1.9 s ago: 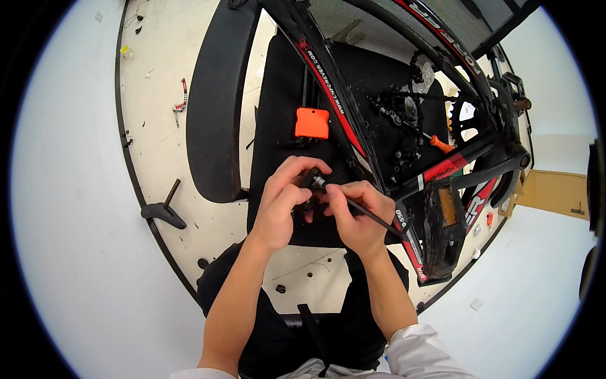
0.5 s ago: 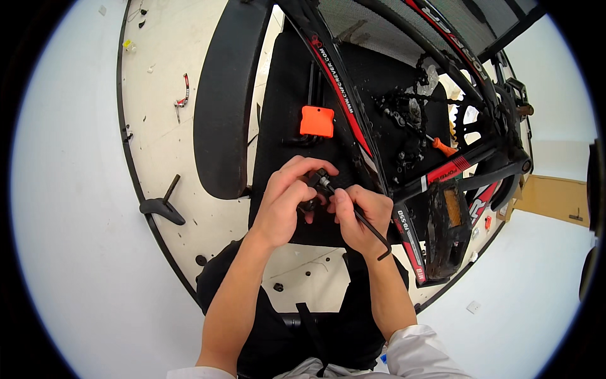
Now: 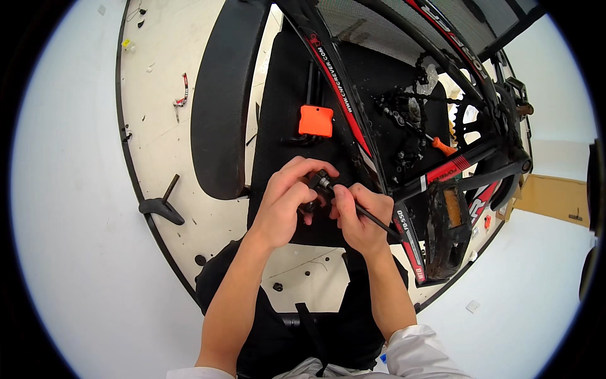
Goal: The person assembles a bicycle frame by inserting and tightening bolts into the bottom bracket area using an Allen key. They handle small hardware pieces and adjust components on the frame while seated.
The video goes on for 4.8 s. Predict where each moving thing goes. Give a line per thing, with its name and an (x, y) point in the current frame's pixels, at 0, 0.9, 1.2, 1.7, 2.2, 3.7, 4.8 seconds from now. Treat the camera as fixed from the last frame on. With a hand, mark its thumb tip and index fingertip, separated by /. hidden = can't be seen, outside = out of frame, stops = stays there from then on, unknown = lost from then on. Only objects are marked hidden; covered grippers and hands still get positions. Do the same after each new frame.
black brake caliper: (315, 189) (314, 183) (311, 182) (306, 179) (299, 179) hidden hidden
silver bolt with washers: (324, 183) (321, 177) (324, 178) (322, 172) (304, 158) hidden hidden
left hand: (308, 192)/(329, 177) (310, 191)/(327, 171) (313, 184)/(323, 163) (311, 175)/(311, 167) (286, 153)/(307, 159) (307, 157)/(298, 150) (306, 171)/(301, 169)
right hand: (333, 191)/(337, 202) (335, 189)/(334, 200) (342, 188)/(334, 201) (336, 193)/(335, 191) (341, 194)/(339, 190) (402, 185)/(409, 183) (402, 178)/(404, 175)

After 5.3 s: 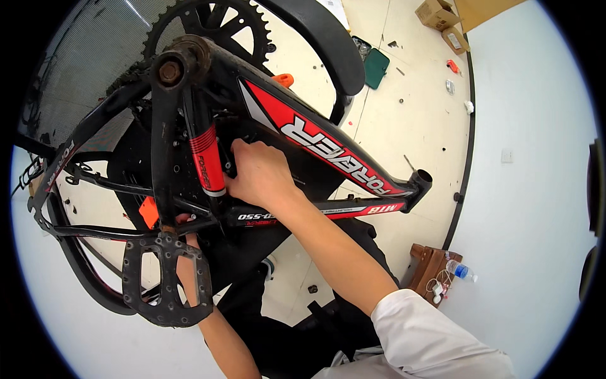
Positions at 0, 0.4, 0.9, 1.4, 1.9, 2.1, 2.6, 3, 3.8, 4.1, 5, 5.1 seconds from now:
left hand: (187, 225)/(184, 217) (192, 225)/(186, 220) (194, 229)/(187, 223) (194, 225)/(188, 220) (194, 224)/(188, 219) (194, 223)/(188, 218) (195, 223)/(188, 217) (195, 224)/(188, 218) (198, 230)/(189, 221) (199, 232)/(189, 222) (202, 233)/(196, 222) (201, 232)/(195, 220)
right hand: (225, 177)/(240, 161) (253, 164)/(247, 150) (254, 171)/(256, 164) (248, 175)/(249, 166) (252, 177)/(253, 167) (252, 182)/(254, 171) (245, 189)/(244, 181) (248, 173)/(249, 168) (250, 172)/(257, 164) (243, 179)/(252, 170) (245, 187)/(248, 184) (243, 184)/(246, 180)

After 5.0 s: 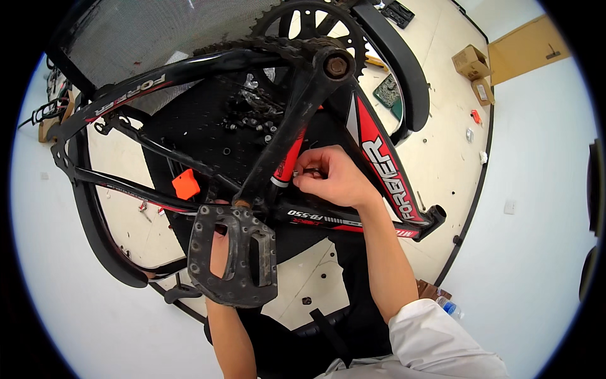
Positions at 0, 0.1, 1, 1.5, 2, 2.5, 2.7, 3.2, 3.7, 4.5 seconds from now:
right hand: (300, 184)/(301, 181) (298, 180)/(298, 177) (307, 163)/(307, 157) (306, 164)/(307, 155) (311, 163)/(315, 153) (315, 155)/(315, 147) (318, 153)/(318, 146) (316, 153)/(322, 143) (317, 147)/(313, 142) (309, 152)/(310, 150)

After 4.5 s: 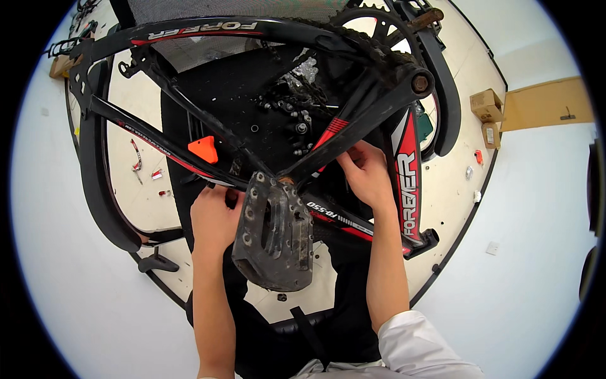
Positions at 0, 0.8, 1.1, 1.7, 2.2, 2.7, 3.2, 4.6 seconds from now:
right hand: (336, 150)/(335, 149) (338, 154)/(336, 148) (335, 153)/(333, 147) (334, 153)/(331, 147) (335, 153)/(332, 148) (336, 155)/(334, 150) (337, 155)/(333, 149) (356, 300)/(372, 277)

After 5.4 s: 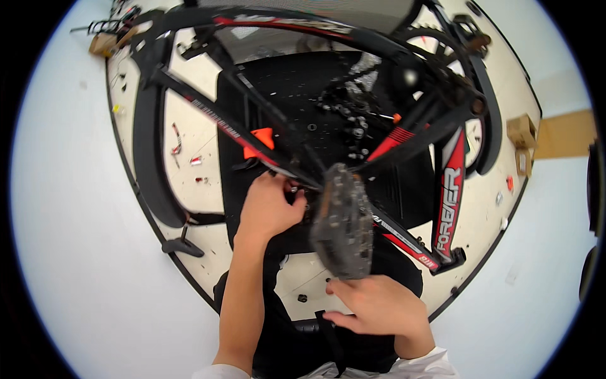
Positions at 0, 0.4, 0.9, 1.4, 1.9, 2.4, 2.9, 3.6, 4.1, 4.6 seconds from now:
black brake caliper: (308, 200) (308, 200) (308, 200) (308, 200) (288, 196) (292, 193) (293, 186) (289, 173) stops
silver bolt with washers: hidden (294, 193) (291, 194) (263, 189) (272, 190) (271, 186) (270, 181) (275, 191) stops
left hand: (299, 195)/(292, 186) (302, 195)/(290, 191) (295, 194)/(287, 192) (266, 193)/(266, 183) (268, 194)/(269, 185) (278, 186)/(277, 186) (275, 179)/(273, 182) (269, 198)/(268, 188) stops
right hand: (329, 315)/(338, 295) (288, 263)/(303, 256) (292, 235)/(300, 231) (296, 220)/(307, 216) (273, 198)/(273, 189) (285, 201)/(279, 186) (287, 195)/(290, 170) (275, 196)/(277, 192) (278, 193)/(276, 193) (281, 192)/(276, 192)

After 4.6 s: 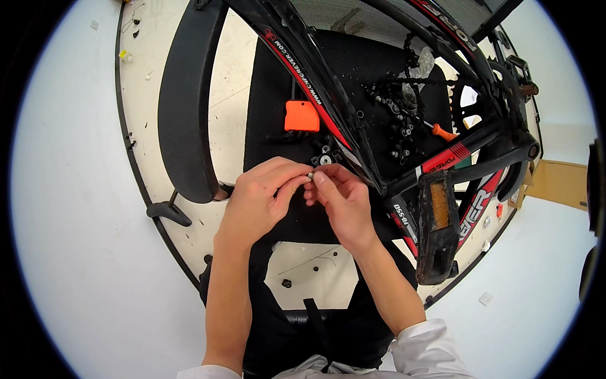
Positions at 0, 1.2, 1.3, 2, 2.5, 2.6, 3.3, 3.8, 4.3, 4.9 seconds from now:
silver bolt with washers: (311, 175) (318, 174) (319, 174) (320, 173) stops
right hand: (317, 175)/(310, 173) (325, 169)/(315, 167) (325, 170)/(315, 167) (329, 172)/(318, 167) (329, 176)/(319, 170) (330, 177)/(318, 169) (326, 178)/(312, 168) (330, 181)/(314, 166) (331, 172)/(314, 172) (330, 170)/(314, 173)

